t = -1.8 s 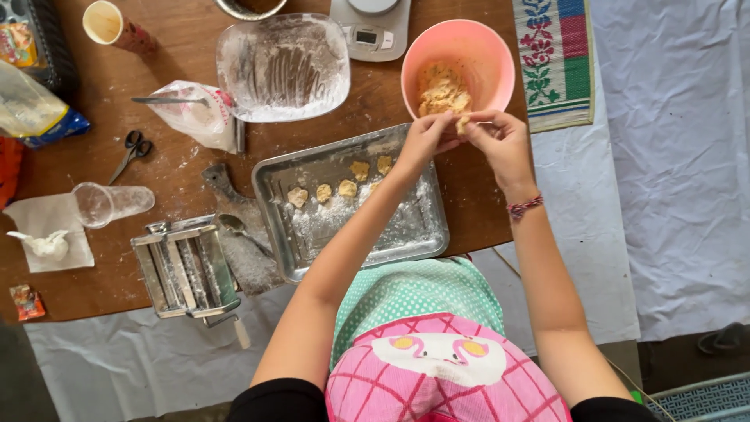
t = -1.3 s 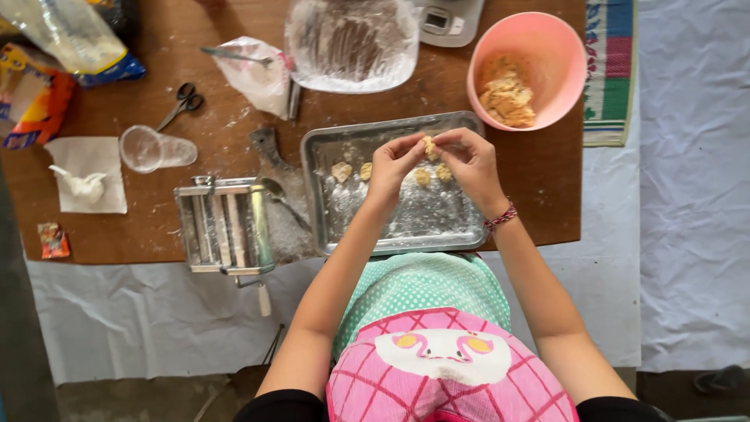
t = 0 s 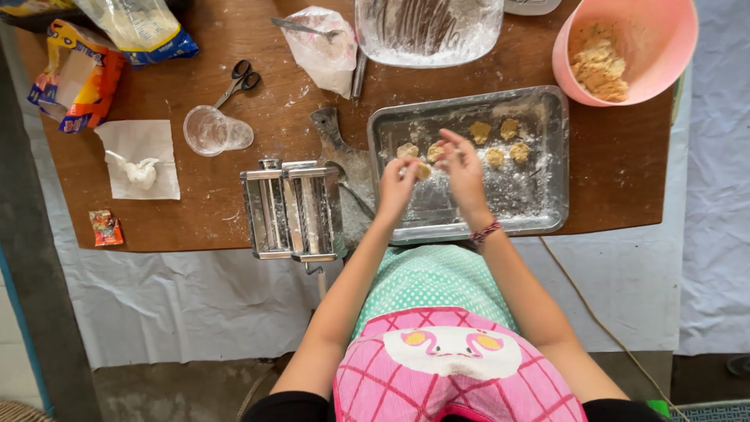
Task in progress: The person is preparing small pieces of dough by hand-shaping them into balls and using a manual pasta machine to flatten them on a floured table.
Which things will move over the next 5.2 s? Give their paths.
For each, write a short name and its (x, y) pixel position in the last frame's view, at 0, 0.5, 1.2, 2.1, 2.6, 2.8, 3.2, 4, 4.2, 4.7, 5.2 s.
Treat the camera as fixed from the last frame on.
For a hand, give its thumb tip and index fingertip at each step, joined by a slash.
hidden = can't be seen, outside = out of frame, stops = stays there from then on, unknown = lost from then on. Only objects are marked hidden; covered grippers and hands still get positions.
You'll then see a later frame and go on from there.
small dough piece: (422, 171) (416, 188) stops
small dough piece: hidden hidden hidden (622, 75) (703, 47) (646, 76) (533, 120) (475, 129) (463, 135) (461, 155) (457, 154)
left hand: (419, 163)/(421, 161) (413, 183)/(414, 183) (503, 146)/(505, 141) (597, 98)/(625, 64) (619, 84)/(618, 78) (640, 55)/(639, 69) (529, 109)/(521, 105) (474, 142)/(474, 127) (458, 134)/(442, 103) (460, 147)/(460, 151) (457, 158)/(456, 148)
right hand: (445, 143)/(441, 131) (544, 142)/(540, 137) (600, 87)/(629, 62) (619, 81)/(614, 78) (710, 43)/(696, 42) (653, 75)/(659, 66) (528, 134)/(533, 115) (471, 137)/(477, 115) (463, 132)/(469, 120) (460, 151)/(468, 127) (458, 160)/(461, 132)

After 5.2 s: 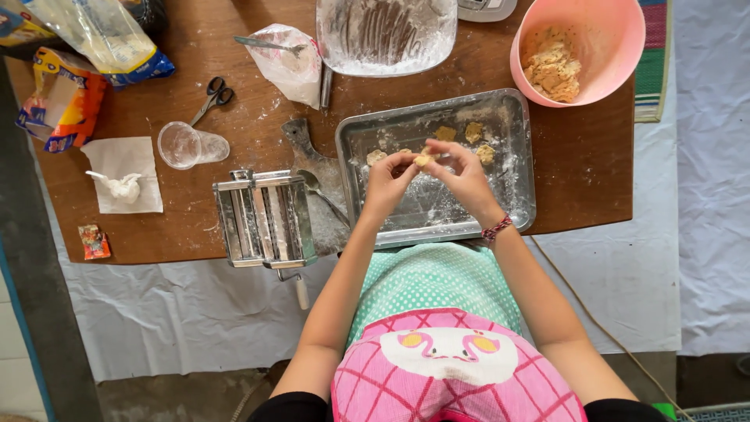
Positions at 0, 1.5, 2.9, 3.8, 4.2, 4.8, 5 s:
small dough piece: (423, 159) (408, 185) (403, 188) stops
small dough piece: hidden hidden hidden (596, 63) (606, 72) (485, 136) (459, 149)
left hand: (425, 163)/(423, 154) (411, 185)/(413, 184) (552, 86)/(554, 37) (561, 86)/(557, 71) (602, 73)/(600, 59) (502, 136)/(493, 137) (464, 156)/(457, 142)
right hand: (423, 166)/(425, 139) (529, 132)/(515, 137) (551, 57)/(549, 51) (599, 52)/(594, 55) (621, 64)/(613, 63) (483, 151)/(492, 124) (462, 156)/(464, 142)

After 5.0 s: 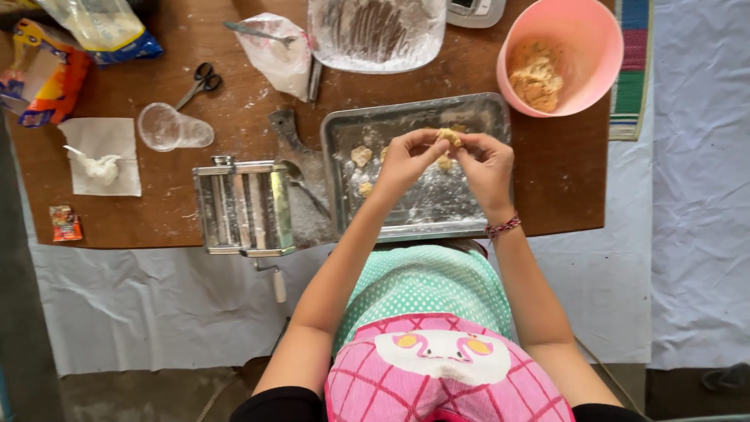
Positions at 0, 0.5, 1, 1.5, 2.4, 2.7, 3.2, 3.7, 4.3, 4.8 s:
small dough piece: (449, 138) (393, 157) (384, 171) (372, 185) (379, 174) (405, 164) (413, 183) (416, 184) (421, 185) (418, 191)
left hand: (453, 145)/(448, 131) (391, 162)/(387, 152) (370, 165)/(374, 156) (362, 162)/(376, 175) (385, 185)/(373, 154) (361, 159)/(363, 145) (357, 166)/(365, 164) (369, 174)/(372, 184) (419, 193)/(423, 185) (419, 177)/(415, 180)
right hand: (452, 146)/(454, 132) (403, 161)/(403, 150) (388, 163)/(395, 161) (369, 184)/(369, 171) (383, 173)/(386, 170) (417, 163)/(417, 161) (417, 183)/(422, 173) (457, 179)/(458, 173) (437, 175)/(438, 159) (456, 174)/(460, 156)

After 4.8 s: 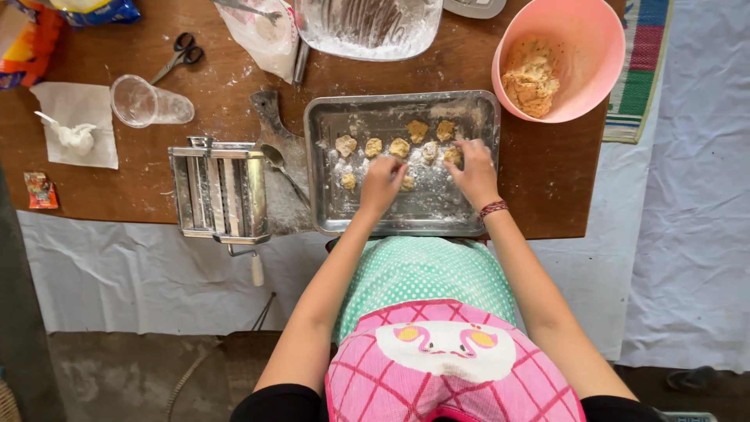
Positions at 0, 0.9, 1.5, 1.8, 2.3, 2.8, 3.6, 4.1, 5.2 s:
small dough piece: (348, 181) (348, 181) hidden hidden hidden (351, 178) (346, 156) (353, 175) (320, 186)
small dough piece: (373, 172) (373, 172) (373, 172) (373, 172) (374, 170) (372, 165) (388, 163) (383, 186) hidden
left hand: (407, 166)/(404, 169) (400, 172)/(404, 168) (376, 150)/(377, 141) (364, 152)/(370, 152) (382, 175)/(378, 170) (345, 171)/(345, 163) (354, 159)/(352, 153) (350, 181)/(351, 173) (312, 190)/(310, 183)
right hand: (446, 166)/(452, 148) (431, 150)/(431, 139) (393, 146)/(397, 134) (441, 136)/(449, 117) (431, 140)/(424, 128) (416, 152)/(409, 144) (388, 173)/(384, 166) (392, 187)/(383, 182) (319, 191)/(320, 190)

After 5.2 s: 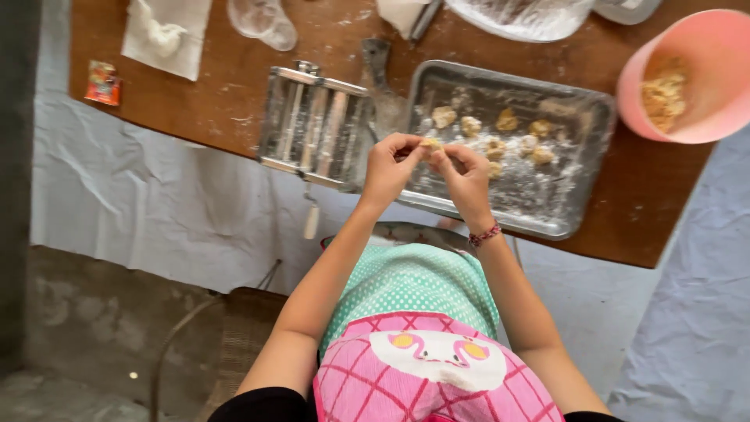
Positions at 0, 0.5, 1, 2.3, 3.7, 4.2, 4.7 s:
small dough piece: (431, 147) (357, 169) (339, 159) (288, 118) (296, 120) (282, 119) (289, 125)
pasta machine crank with white grip: (312, 222) (312, 222) (312, 222) (293, 230) (300, 215) (296, 211) (224, 205)
left hand: (428, 147)/(426, 141) (337, 161)/(343, 162) (328, 168)/(327, 160) (264, 113)/(262, 111) (270, 163)/(276, 166) (269, 121)/(261, 119) (283, 121)/(277, 121)
right hand: (433, 151)/(432, 150) (346, 162)/(342, 147) (327, 155)/(328, 157) (299, 194)/(294, 206) (270, 164)/(273, 180) (281, 201)/(312, 197) (203, 201)/(211, 207)

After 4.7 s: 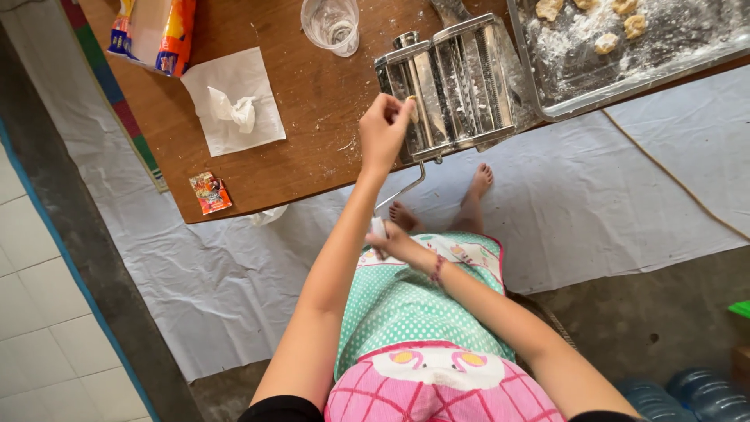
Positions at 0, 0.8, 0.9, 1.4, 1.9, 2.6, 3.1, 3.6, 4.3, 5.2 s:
small dough piece: (412, 110) (410, 117) (410, 117) (392, 125) (371, 134) (474, 140) (544, 84) (550, 79) stops
small dough piece: (548, 8) (548, 8) (548, 8) (548, 8) (548, 8) (548, 8) (548, 8) (548, 8) (533, 10) (392, 101)
pasta machine crank with white grip: (379, 231) (377, 237) (381, 245) (473, 201) (374, 234) (382, 223) stops
left hand: (414, 106)/(405, 112) (389, 114)/(393, 114) (393, 115)/(396, 113) (396, 119)/(396, 113) (372, 128)/(372, 120) (474, 131)/(472, 120) (515, 107)/(514, 100) (526, 91)/(528, 87) (493, 91)/(497, 88) (399, 95)/(385, 104)
right hand: (362, 237)/(370, 239) (364, 245)/(367, 243) (367, 259)/(373, 263) (454, 205)/(460, 202) (366, 252)/(376, 229) (480, 132)/(477, 128) (540, 82)/(542, 72) (554, 66)/(559, 60) (528, 10)/(533, 3) (372, 223)/(379, 221)

